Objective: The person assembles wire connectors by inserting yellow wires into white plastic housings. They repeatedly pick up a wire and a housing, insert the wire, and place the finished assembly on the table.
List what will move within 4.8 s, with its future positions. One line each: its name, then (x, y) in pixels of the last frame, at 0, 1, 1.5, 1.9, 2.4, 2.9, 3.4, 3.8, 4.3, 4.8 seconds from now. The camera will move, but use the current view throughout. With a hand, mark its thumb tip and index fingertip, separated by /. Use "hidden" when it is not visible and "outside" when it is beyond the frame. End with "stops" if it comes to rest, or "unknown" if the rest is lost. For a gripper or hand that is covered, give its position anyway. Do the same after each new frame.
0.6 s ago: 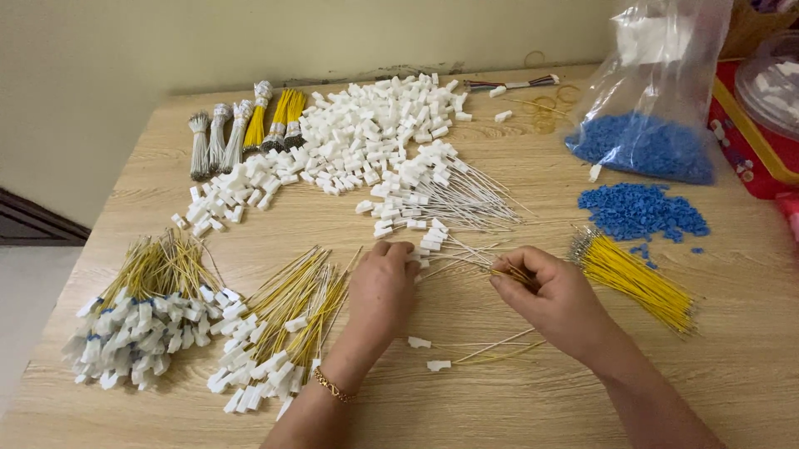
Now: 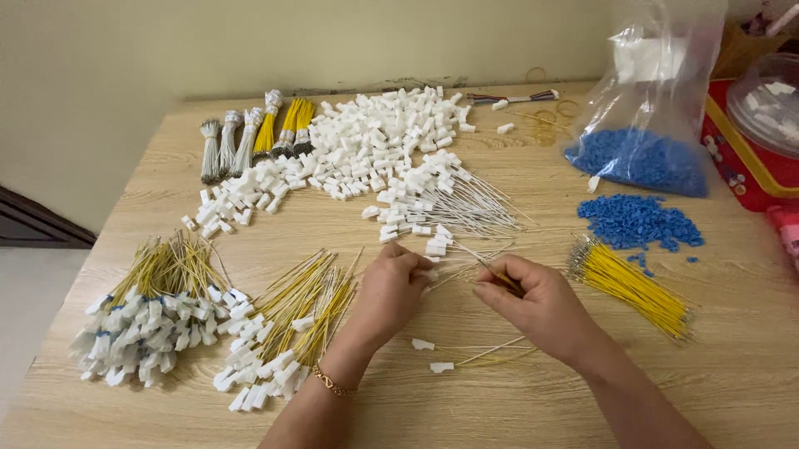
small bunch of yellow wires: (502, 278) (494, 298) (493, 296) (488, 303) (479, 309) (474, 315) (484, 327) (509, 299) (501, 288) (503, 288)
white housing with white wire: hidden (438, 299) (444, 303) (446, 305) (446, 319) (438, 325) (446, 337) (429, 344) (424, 367) (424, 367)
left hand: (430, 279)/(428, 268) (441, 310)/(440, 284) (449, 316)/(445, 292) (449, 319)/(447, 295) (447, 333)/(448, 312) (437, 337)/(436, 319) (445, 350)/(443, 329) (431, 354)/(429, 338) (425, 272)/(418, 266) (425, 280)/(424, 268)
right hand: (479, 292)/(479, 291) (474, 309)/(474, 297) (475, 306)/(483, 301) (472, 314)/(478, 312) (467, 320)/(471, 316) (455, 326)/(471, 330) (465, 334)/(472, 342) (497, 310)/(486, 312) (499, 300)/(488, 298) (481, 295)/(478, 293)

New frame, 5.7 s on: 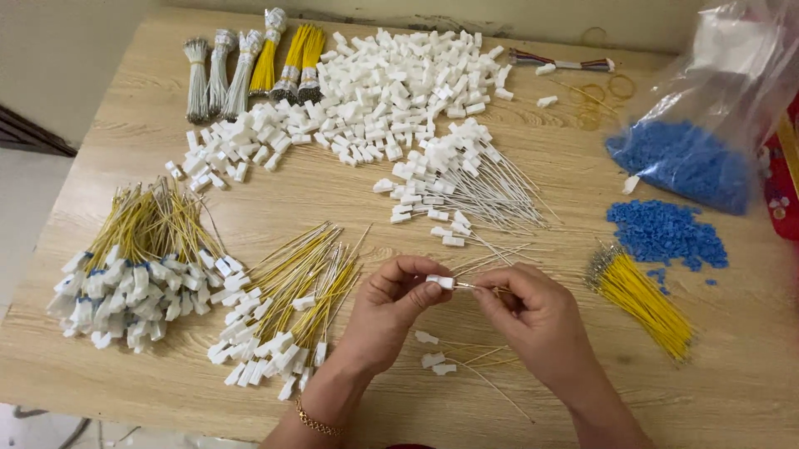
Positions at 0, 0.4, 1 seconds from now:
left hand: (436, 286)/(438, 271) (441, 295)/(444, 278) (443, 300)/(443, 292)

